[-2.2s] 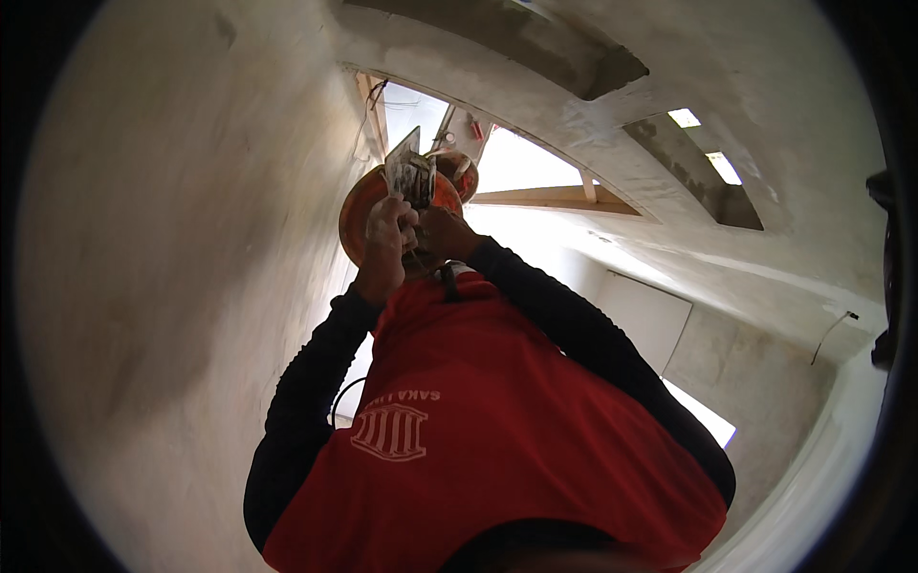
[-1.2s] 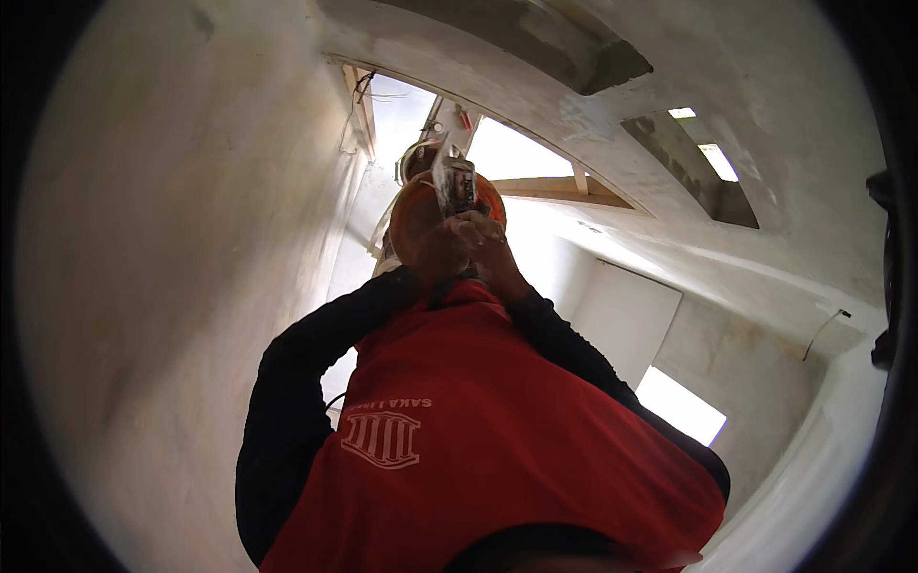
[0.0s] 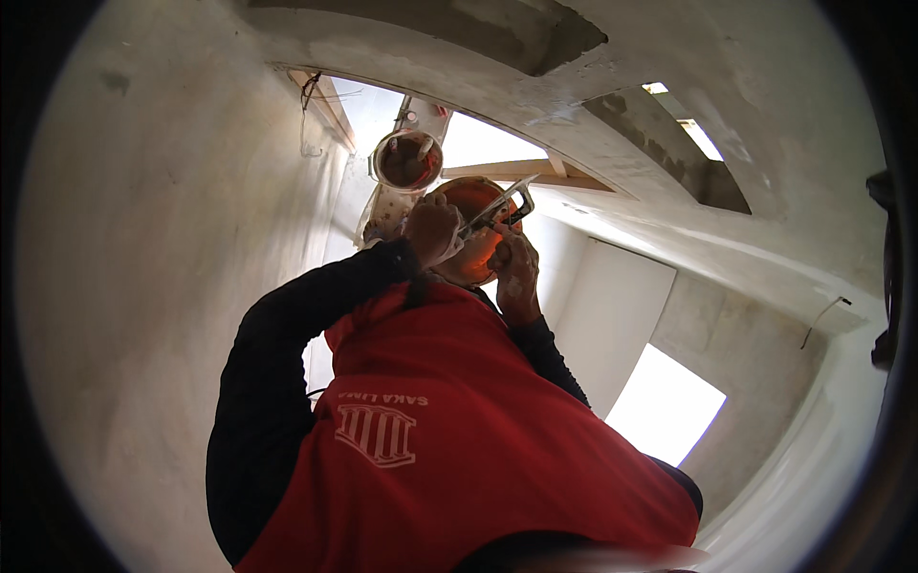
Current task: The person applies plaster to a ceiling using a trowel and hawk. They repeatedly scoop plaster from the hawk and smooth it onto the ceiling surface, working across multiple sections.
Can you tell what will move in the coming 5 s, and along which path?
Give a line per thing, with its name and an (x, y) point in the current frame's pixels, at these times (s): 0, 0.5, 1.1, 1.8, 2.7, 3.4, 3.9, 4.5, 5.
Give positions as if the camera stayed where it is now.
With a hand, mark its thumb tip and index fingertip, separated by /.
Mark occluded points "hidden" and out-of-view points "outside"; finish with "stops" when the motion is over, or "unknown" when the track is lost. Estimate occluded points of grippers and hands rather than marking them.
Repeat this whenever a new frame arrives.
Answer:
orange plaster bucket: (470, 232) (477, 230) (475, 223) (477, 219) stops
long steel trowel: (491, 212) (505, 218) (519, 213) (516, 209) (518, 215) stops
short plaster-coated trowel: hidden hidden hidden (541, 97) (552, 45) (576, 53) (569, 52) (568, 55) (556, 52)
left hand: (456, 242)/(448, 221) (473, 229)/(463, 232) (475, 220)/(464, 211) (523, 102)/(507, 64) (534, 20)/(553, 10) (563, 22)/(571, 6) (557, 18)/(566, 7) (555, 20)/(563, 9) (536, 19)/(541, 3)
right hand: (504, 248)/(497, 231) (509, 253)/(503, 232) (512, 251)/(509, 233) (540, 231)/(522, 217) (541, 226)/(524, 221) (539, 228)/(526, 216) (539, 230)/(524, 227) (535, 227)/(521, 220) (539, 227)/(521, 228)

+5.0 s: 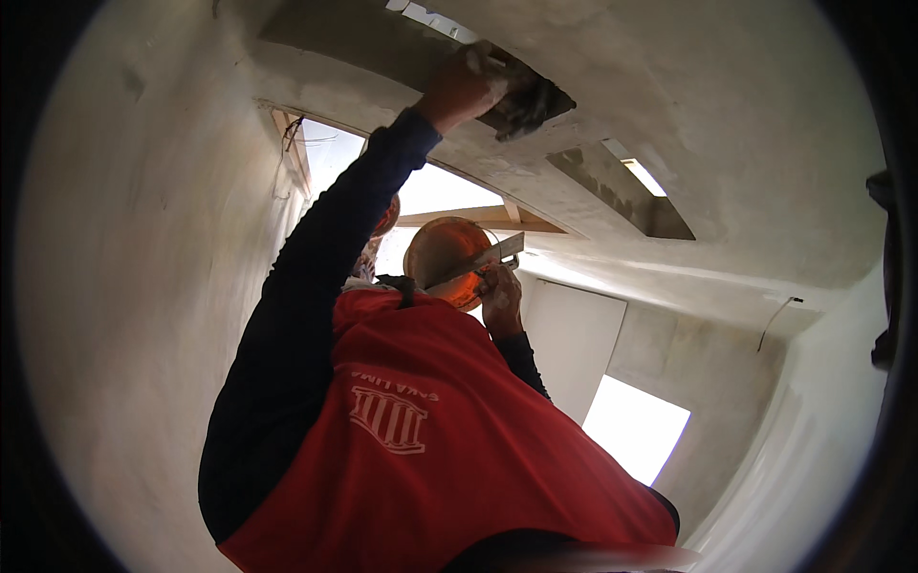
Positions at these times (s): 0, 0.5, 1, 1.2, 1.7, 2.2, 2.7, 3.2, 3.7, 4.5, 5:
short plaster-coated trowel: (524, 109) (521, 102) (509, 91) (521, 110) (518, 104) (521, 85) (527, 76) (540, 69) (554, 76) (551, 91) (551, 89)
left hand: (508, 78)/(514, 63) (506, 80)/(508, 69) (503, 59)/(508, 46) (508, 82)/(516, 77) (506, 82)/(511, 70) (527, 51)/(536, 44) (537, 40)/(539, 29) (544, 41)/(535, 21) (549, 43)/(540, 30) (547, 43)/(549, 24) (539, 49)/(539, 33)

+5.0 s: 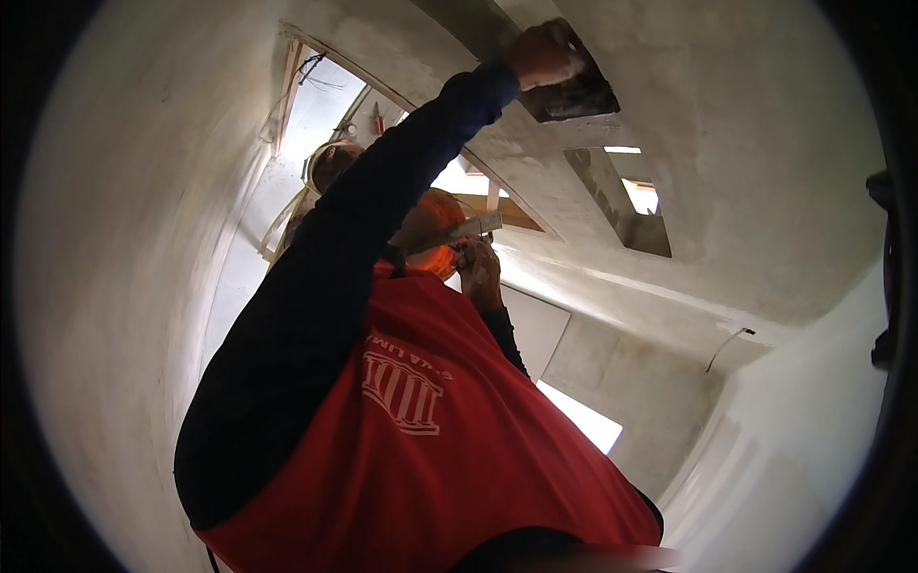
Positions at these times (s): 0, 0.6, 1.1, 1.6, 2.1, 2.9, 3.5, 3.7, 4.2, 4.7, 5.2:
orange plaster bucket: (432, 231) (430, 232) (431, 232) (433, 232) (430, 225) (423, 249) (417, 231) stops
short plaster-coated trowel: (577, 92) (581, 89) (583, 84) (580, 73) (568, 39) hidden hidden hidden (420, 220) (548, 111) (548, 81)
left hand: (578, 53)/(581, 40) (582, 62)/(587, 41) (593, 55)/(584, 35) (587, 54)/(579, 35) (542, 20)/(551, 11) (445, 215)/(445, 206) (429, 238)/(427, 224) (423, 242)/(419, 227) (434, 226)/(436, 200) (543, 101)/(558, 90) (557, 49)/(561, 38)
right hand: (475, 242)/(466, 236) (464, 247)/(460, 241) (462, 248)/(460, 243) (477, 236)/(465, 233) (467, 233)/(464, 222) (454, 239)/(453, 229) (448, 256)/(444, 243) (450, 255)/(452, 244) (453, 249)/(451, 240) (466, 242)/(452, 241) (459, 247)/(455, 241)

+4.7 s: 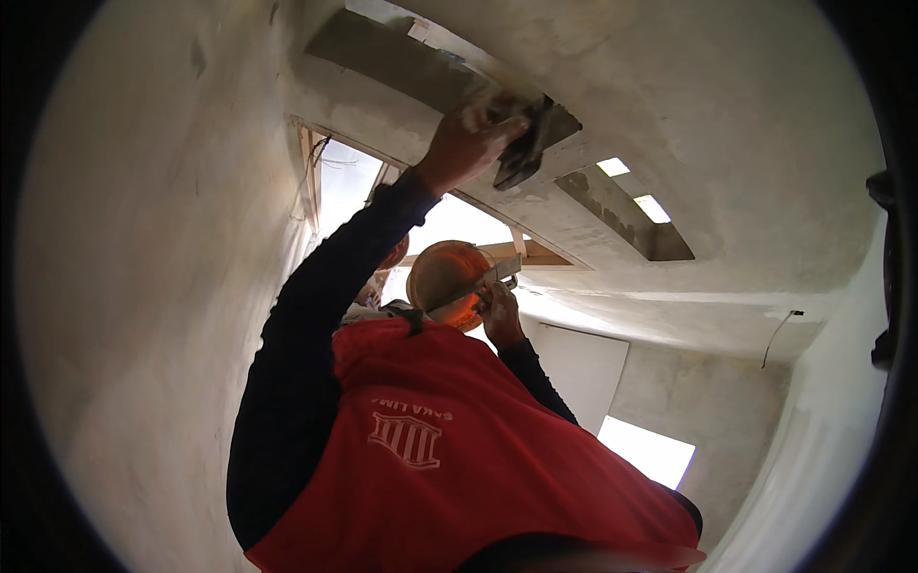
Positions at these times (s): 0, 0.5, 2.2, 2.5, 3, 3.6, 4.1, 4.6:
short plaster-coated trowel: (524, 146) (529, 117) (550, 121) (552, 125) (552, 123) (544, 113) (532, 122) (534, 137)
left hand: (517, 138)/(527, 124) (528, 85)/(529, 73) (547, 99)/(540, 88) (549, 97)/(546, 89) (554, 94)/(554, 85) (545, 79)/(542, 68) (541, 94)/(538, 84) (530, 104)/(530, 94)

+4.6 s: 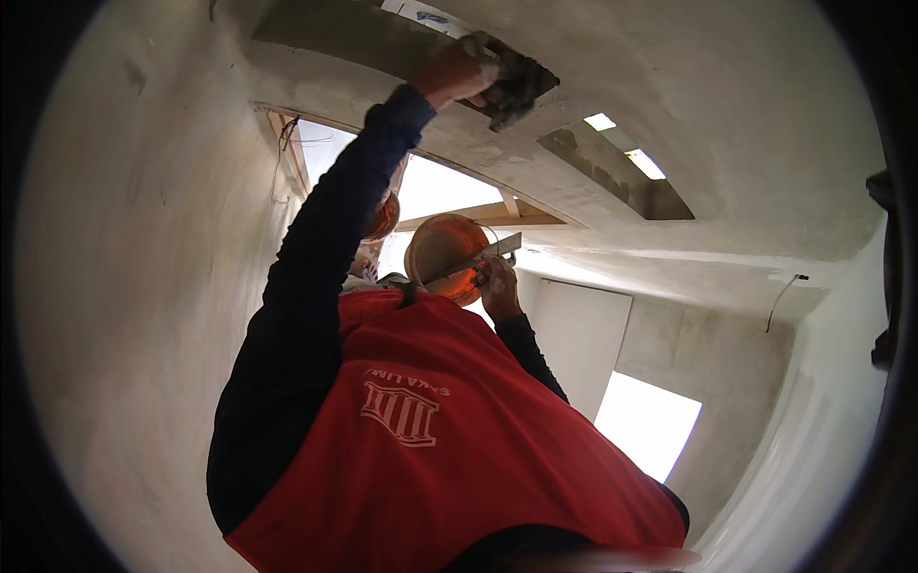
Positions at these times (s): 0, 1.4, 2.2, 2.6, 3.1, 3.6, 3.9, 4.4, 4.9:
long steel trowel: (485, 256) (487, 251) (460, 234) (462, 239) (468, 241) (470, 245) (474, 248) stops
short plaster-coated trowel: (512, 95) (525, 52) (545, 64) (542, 66) (537, 75) (537, 74) (534, 70) (527, 71) (531, 77)
left hand: (505, 61)/(504, 50) (514, 28)/(512, 18) (545, 32)/(540, 36) (539, 36)/(536, 33) (531, 42)/(532, 37) (527, 44)/(531, 38) (520, 47)/(526, 36) (522, 45)/(523, 37) (519, 43)/(520, 30)
right hand: (491, 258)/(481, 259) (490, 266)/(489, 255) (465, 268)/(460, 254) (464, 267)/(460, 255) (470, 262)/(467, 253) (470, 267)/(470, 254) (474, 262)/(471, 257) (483, 259)/(476, 260) (483, 256)/(476, 252)

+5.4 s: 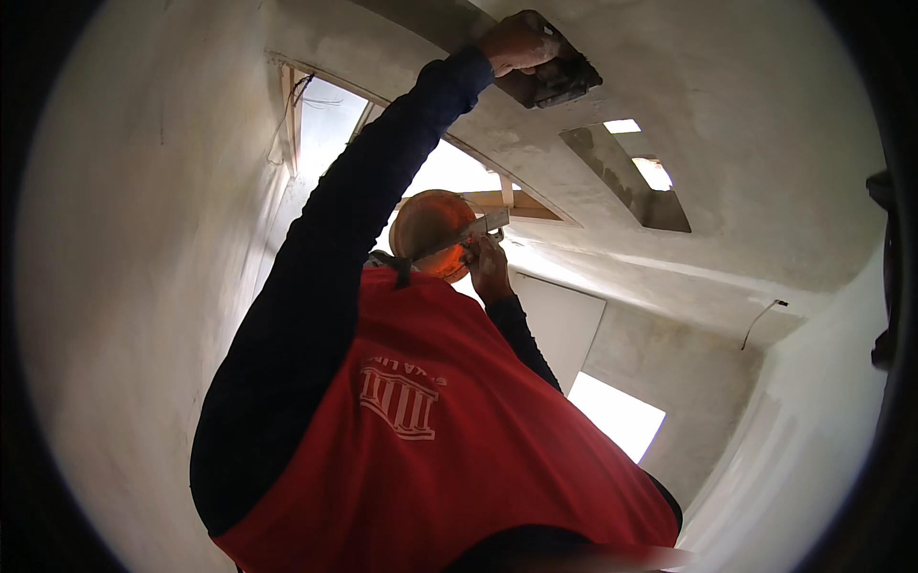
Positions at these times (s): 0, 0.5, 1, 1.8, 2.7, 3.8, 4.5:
orange plaster bucket: (433, 235) (437, 235) (446, 232) (445, 229) (448, 232) (446, 234) (417, 258)
short plaster-coated trowel: (562, 79) (548, 79) (510, 71) (512, 71) (522, 93) (459, 144) (435, 201)
left hand: (556, 43)/(553, 27) (550, 46)/(549, 39) (517, 41)/(520, 30) (523, 47)/(523, 45) (533, 76)/(526, 65) (443, 137)/(451, 122) (426, 201)/(437, 197)
right hand: (478, 239)/(467, 238) (479, 236)/(467, 236) (476, 230)/(463, 235) (472, 227)/(460, 226) (477, 230)/(466, 229) (479, 231)/(468, 234) (431, 229)/(426, 221)

